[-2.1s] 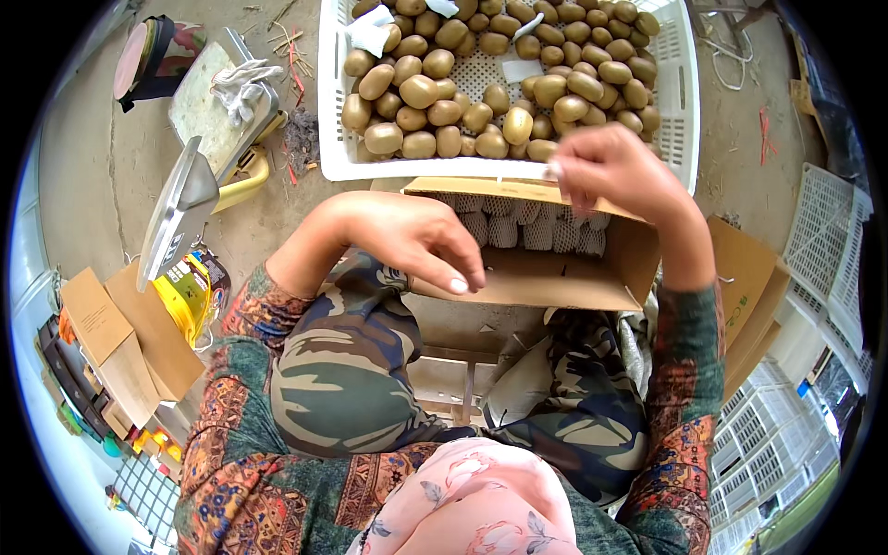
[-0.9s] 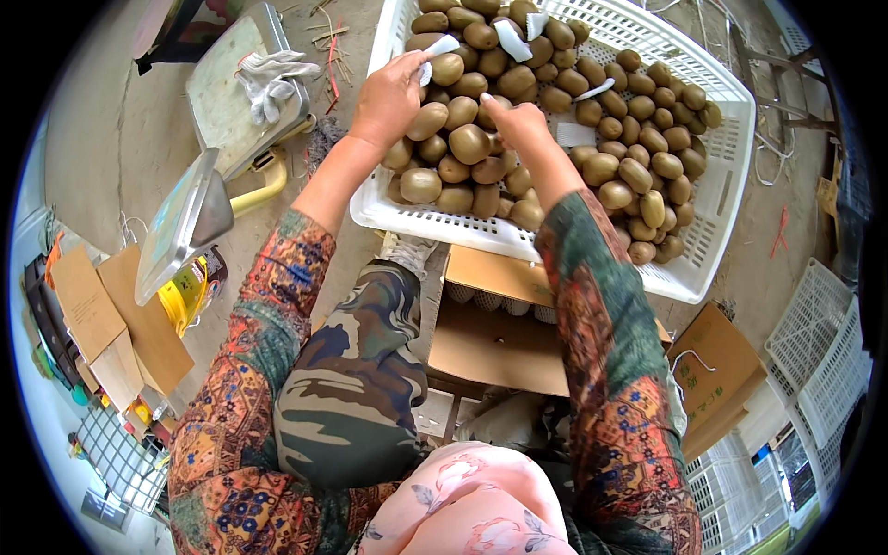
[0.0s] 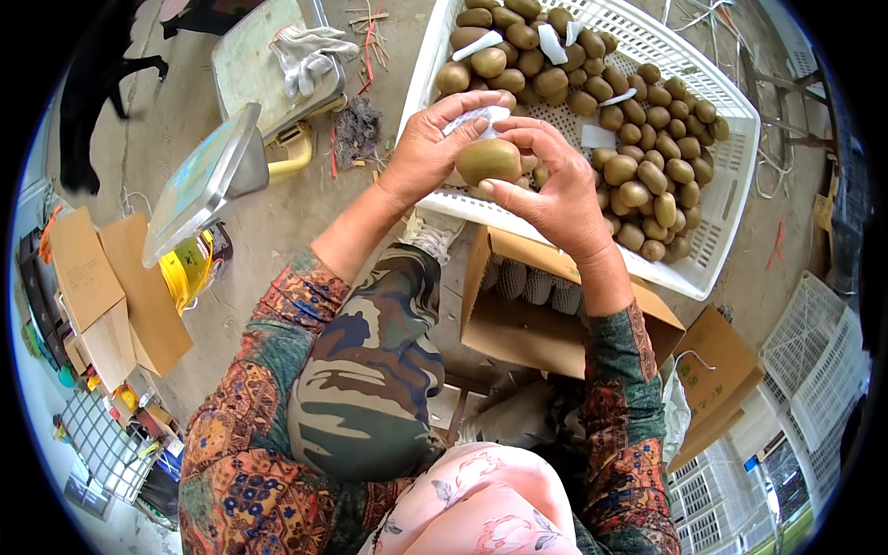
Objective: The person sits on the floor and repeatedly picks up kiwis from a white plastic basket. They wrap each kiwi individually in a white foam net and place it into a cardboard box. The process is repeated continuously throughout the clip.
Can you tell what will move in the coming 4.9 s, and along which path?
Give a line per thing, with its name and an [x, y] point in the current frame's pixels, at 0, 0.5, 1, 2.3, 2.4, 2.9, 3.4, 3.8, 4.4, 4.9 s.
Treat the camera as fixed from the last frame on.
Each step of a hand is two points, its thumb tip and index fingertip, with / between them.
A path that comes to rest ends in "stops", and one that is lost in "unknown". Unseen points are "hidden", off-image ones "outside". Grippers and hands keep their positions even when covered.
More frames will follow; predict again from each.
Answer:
white foam net: [475, 122] [519, 194] [556, 220] [558, 295] [550, 290] [545, 282] [546, 279] hidden hidden hidden
brown kiwi: [488, 162] [513, 243] [592, 230] [558, 294] [550, 289] hidden hidden hidden hidden hidden
white foam net: [552, 43] [552, 43] [552, 43] [552, 43] [552, 43] [552, 43] [552, 43] [552, 43] [552, 43] [486, 144]
left hand: [490, 120]/[503, 98] [518, 194]/[549, 127] [546, 200]/[551, 196] [521, 295]/[526, 287] [515, 297]/[520, 289] [512, 298]/[515, 290] [490, 293]/[505, 276] [503, 304]/[512, 288] [520, 278]/[531, 279] [479, 139]/[477, 102]
right hand: [489, 187]/[502, 143] [520, 268]/[533, 220] [576, 247]/[602, 221] [554, 304]/[567, 277] [543, 295]/[555, 273] [545, 292]/[553, 287] [549, 271]/[559, 269] [543, 290]/[552, 284] [527, 291]/[517, 276] [510, 136]/[504, 131]

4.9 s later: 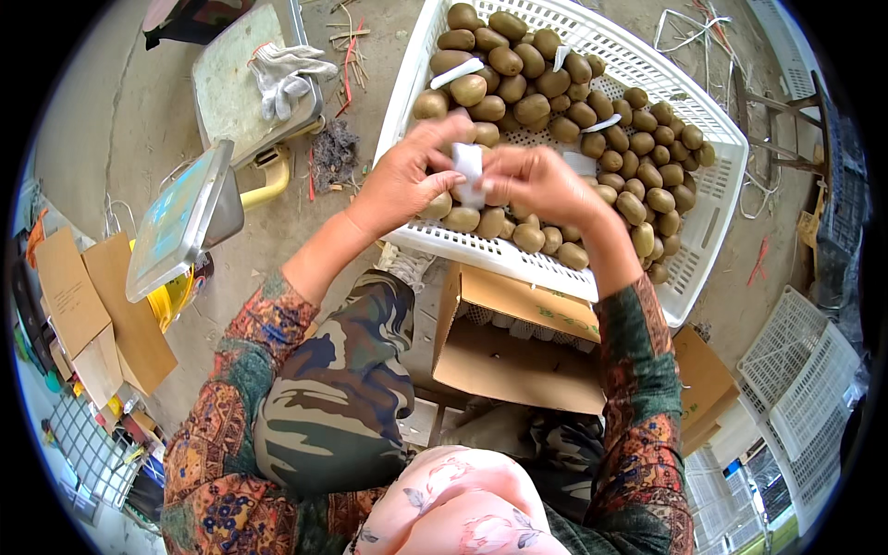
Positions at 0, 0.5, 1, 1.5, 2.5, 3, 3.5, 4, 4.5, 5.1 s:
white foam net: [468, 173] [488, 221] [464, 211] [474, 180] [494, 250] [520, 262] [522, 338] [500, 326] [483, 316] hidden
brown kiwi: hidden [494, 111] [551, 119] [514, 212] [531, 265] [546, 273] [525, 333] [503, 324] [483, 316] hidden
left hand: [459, 174]/[460, 135] [466, 211]/[461, 210] [456, 189]/[460, 184] [461, 168]/[467, 147] [497, 265]/[522, 243] [503, 268]/[501, 261] [514, 354]/[564, 328] [428, 177]/[439, 163] [492, 151]/[489, 116] [529, 149]/[537, 114]
right hand: [491, 171]/[486, 163] [480, 120]/[503, 96] [569, 119]/[549, 114] [507, 231]/[518, 193] [543, 296]/[524, 247] [533, 300]/[560, 274] [543, 354]/[517, 316] [456, 306]/[473, 278] [494, 207]/[514, 198] [638, 182]/[641, 176]

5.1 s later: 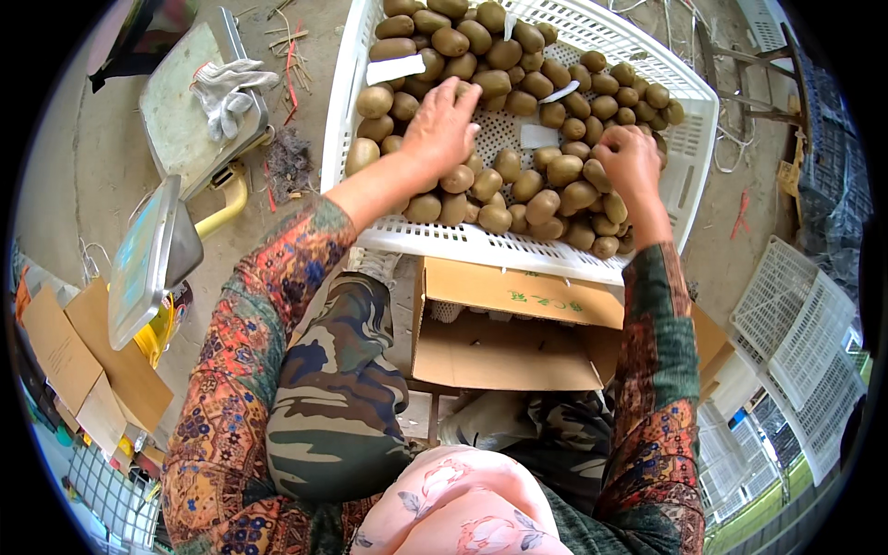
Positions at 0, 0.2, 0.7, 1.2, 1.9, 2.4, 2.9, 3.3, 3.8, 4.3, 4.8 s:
white foam net: [559, 92] [554, 99] [640, 227] [627, 392] [612, 399] [632, 385] [697, 427] outside outside outside outside
brown kiwi: hidden hidden hidden hidden [556, 76] [600, 152] [657, 412] [625, 507] outside outside outside
left hand: [480, 130]/[483, 93] [480, 111]/[477, 79] [516, 77]/[507, 47] [525, 74]/[525, 44] [554, 73]/[564, 83] [589, 136]/[609, 153] [663, 426]/[692, 375] outside/[537, 516] outside/[467, 551] outside outside
right hand: [599, 149]/[602, 142] [572, 109]/[562, 93] [642, 235]/[641, 222] [625, 408]/[632, 394] [612, 413]/[619, 398] [638, 389]/[629, 352] [687, 410]/[691, 364] [631, 529]/[638, 478] outside outside outside

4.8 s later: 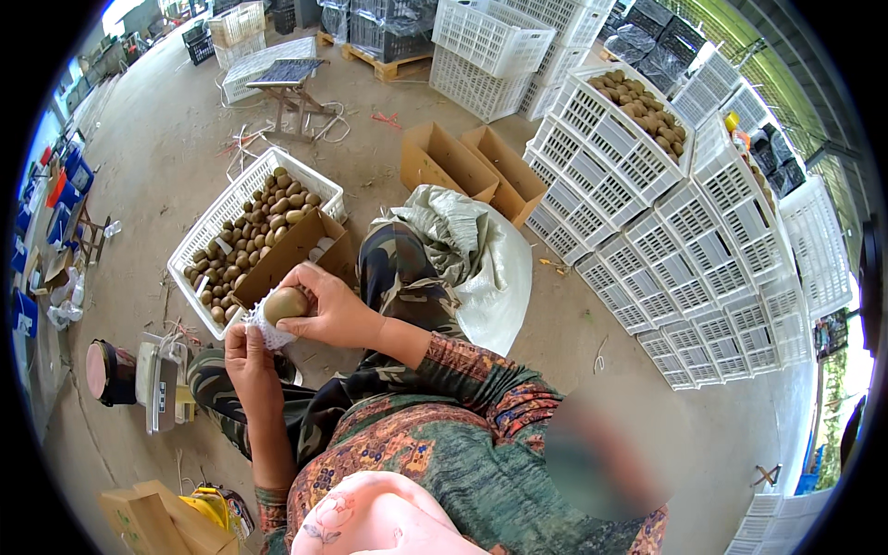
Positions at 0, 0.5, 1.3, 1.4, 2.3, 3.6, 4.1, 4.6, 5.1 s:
white foam net: [269, 325] [234, 255] [297, 321] [298, 325] hidden hidden hidden hidden hidden
brown kiwi: [286, 307] [240, 257] [299, 321] [299, 325] hidden hidden hidden hidden hidden
white foam net: [201, 284] [201, 284] [201, 284] [201, 284] [216, 304] [214, 281] [213, 285] [207, 272] [306, 293]
brown kiwi: hidden hidden hidden hidden hidden [222, 282] [220, 277] [214, 273] [310, 293]
left hand: [252, 327]/[257, 323] [224, 252]/[213, 223] [198, 294]/[203, 295] [197, 305]/[200, 306] [219, 315]/[213, 300] [220, 289]/[221, 282] [211, 283]/[223, 274] [220, 272]/[209, 267] [210, 291]/[212, 285]
right hand: [285, 326]/[279, 296] [237, 249]/[235, 258] [287, 321]/[295, 310] [295, 333]/[302, 318] [252, 262]/[246, 258] [229, 286]/[217, 274] [221, 279]/[219, 274] [221, 273]/[218, 255] [305, 302]/[311, 291]

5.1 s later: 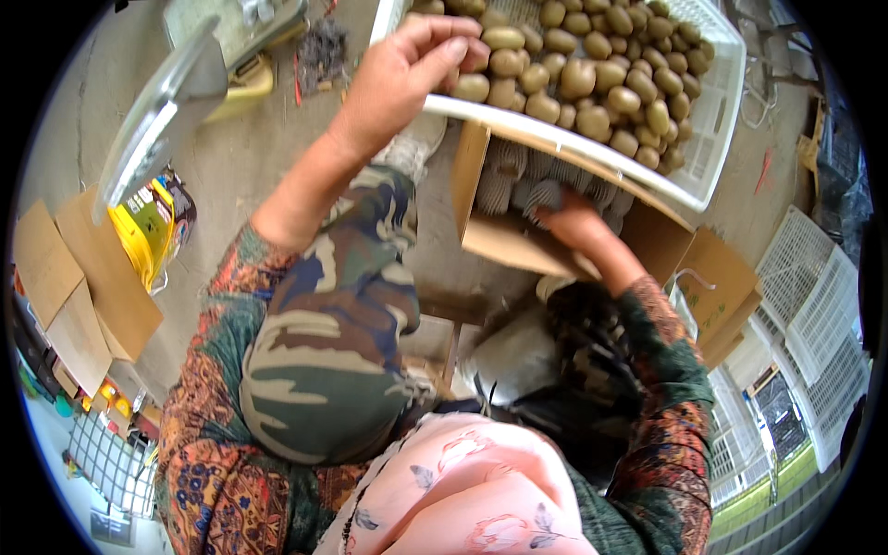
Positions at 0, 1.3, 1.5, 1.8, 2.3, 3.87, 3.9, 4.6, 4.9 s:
white foam net: hidden [453, 52] [458, 56] [456, 49] [456, 47] [457, 49] [459, 50] [485, 60] [490, 68]
brown kiwi: hidden hidden outside outside [602, 11] [571, 62] [574, 63] [539, 79] [541, 72]
left hand: [467, 49]/[483, 35] [458, 34]/[459, 34] [460, 37]/[462, 37] [456, 31]/[458, 26] [441, 41]/[454, 24] [451, 33]/[457, 30] [453, 33]/[460, 31] [480, 44]/[494, 47] [466, 16]/[517, 53]
right hand: [530, 210]/[546, 189] outside outside outside [597, 9]/outside [583, 69]/[575, 46] [585, 70]/[575, 48] [550, 91]/[541, 61] [574, 71]/[535, 52]

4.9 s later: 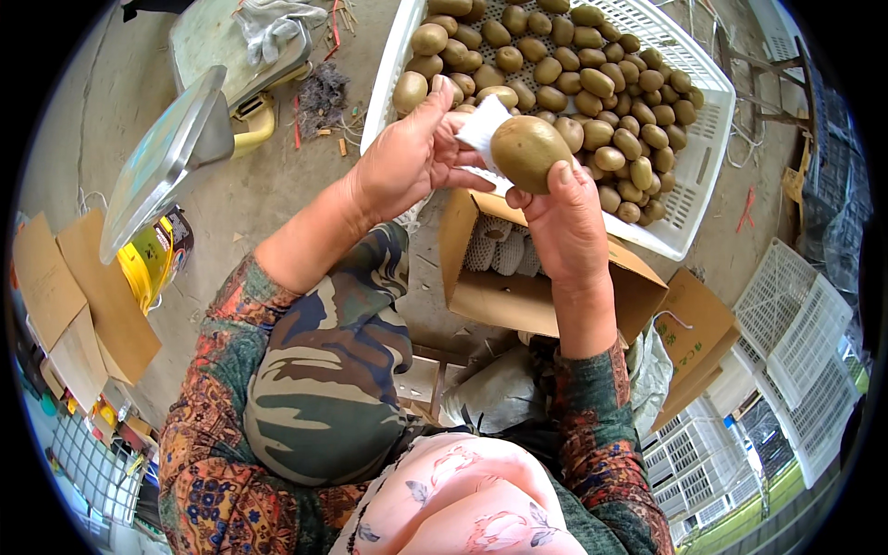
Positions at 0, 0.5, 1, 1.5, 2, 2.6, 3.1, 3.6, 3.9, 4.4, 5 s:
white foam net: [483, 128] [534, 136] [541, 254] hidden hidden hidden hidden hidden hidden hidden hidden
brown kiwi: [530, 153] [549, 156] [541, 257] hidden hidden hidden hidden hidden hidden hidden hidden
pale green woven sack: [648, 377] [648, 377] [648, 377] [648, 377] [648, 377] [648, 377] [648, 377] [648, 377] [648, 377] [601, 360] [577, 411]
left hand: [462, 91]/[509, 125] [523, 175]/[525, 109] [492, 175]/[507, 160] [432, 112]/[428, 89] [520, 129]/[532, 92] [523, 90]/[536, 68] [543, 45]/[536, 30] [580, 72]/[587, 34] [674, 167]/[694, 138] [529, 484]/[559, 459] [526, 444]/[534, 439]
right hand: [561, 157]/[526, 128] [522, 171]/[573, 138] [529, 261]/[527, 262] [513, 225]/[521, 208] [558, 321]/[557, 301] [559, 426]/[572, 382] [600, 410]/[611, 363] [588, 415]/[607, 363] [681, 417]/[690, 403] [612, 396]/[619, 393] [547, 474]/[548, 467]

